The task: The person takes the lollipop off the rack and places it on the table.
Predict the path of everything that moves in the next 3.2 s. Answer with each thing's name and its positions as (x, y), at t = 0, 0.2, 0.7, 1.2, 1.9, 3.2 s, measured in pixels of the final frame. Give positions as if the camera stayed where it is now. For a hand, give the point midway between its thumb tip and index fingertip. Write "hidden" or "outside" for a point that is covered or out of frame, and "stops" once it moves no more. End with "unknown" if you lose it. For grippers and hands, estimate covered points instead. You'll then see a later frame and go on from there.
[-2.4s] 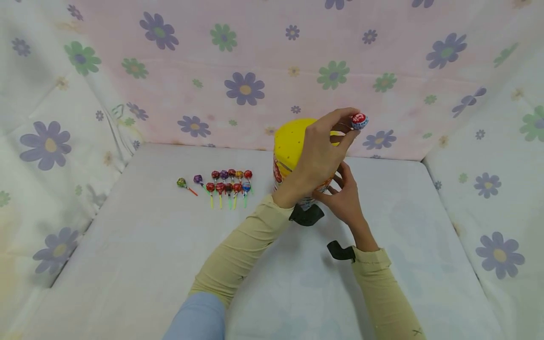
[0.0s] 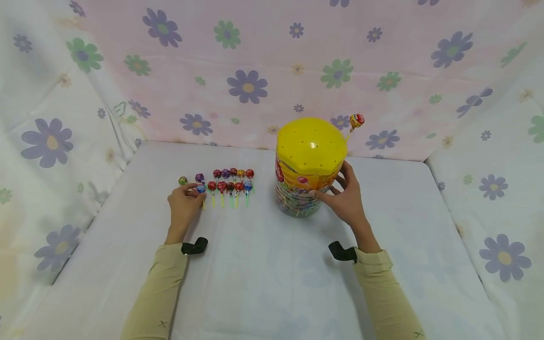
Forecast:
yellow and red wrapped lollipop: (357, 120) (357, 120) (357, 120) (357, 120) (357, 120) (272, 145)
left hand: (196, 189) (197, 189) (214, 171) (278, 137) (351, 122) (268, 147)

